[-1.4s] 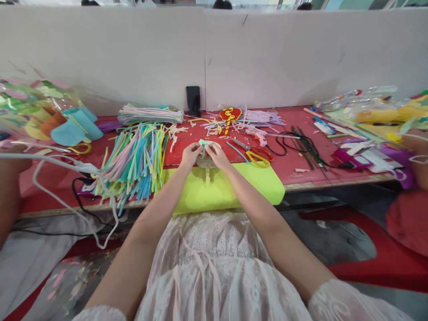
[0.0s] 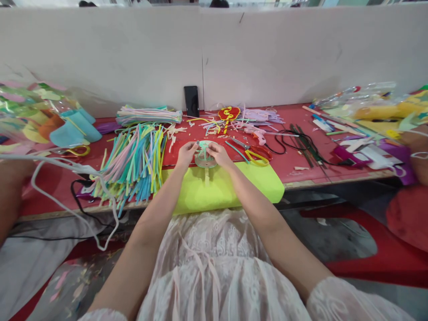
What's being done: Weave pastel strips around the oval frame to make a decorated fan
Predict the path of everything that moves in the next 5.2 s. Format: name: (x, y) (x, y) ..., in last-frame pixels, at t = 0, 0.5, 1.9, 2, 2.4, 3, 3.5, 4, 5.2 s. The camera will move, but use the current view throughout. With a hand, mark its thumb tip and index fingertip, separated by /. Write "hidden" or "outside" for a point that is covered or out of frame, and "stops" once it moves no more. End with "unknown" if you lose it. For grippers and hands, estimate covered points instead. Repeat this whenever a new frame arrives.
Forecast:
mint green pipe cleaner bow: (203, 146) (204, 147) (204, 147) (204, 147) (203, 148) (203, 147) (204, 148) (203, 146) (206, 155)
left hand: (198, 144)/(199, 146) (199, 145)/(199, 145) (200, 146)/(199, 153) (201, 146)/(200, 153) (200, 146)/(198, 154) (200, 145)/(199, 151) (200, 145)/(200, 151) (199, 144)/(199, 148) (204, 150)/(204, 153)

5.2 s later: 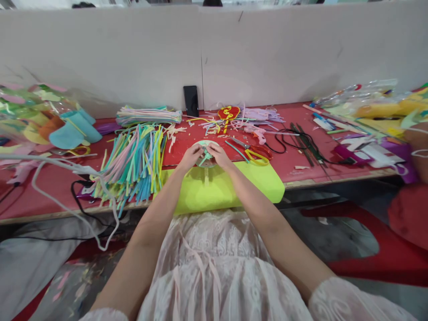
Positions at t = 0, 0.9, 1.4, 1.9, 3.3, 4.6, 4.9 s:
mint green pipe cleaner bow: (206, 154) (207, 155) (206, 155) (207, 154) (204, 146) (202, 144) (201, 143)

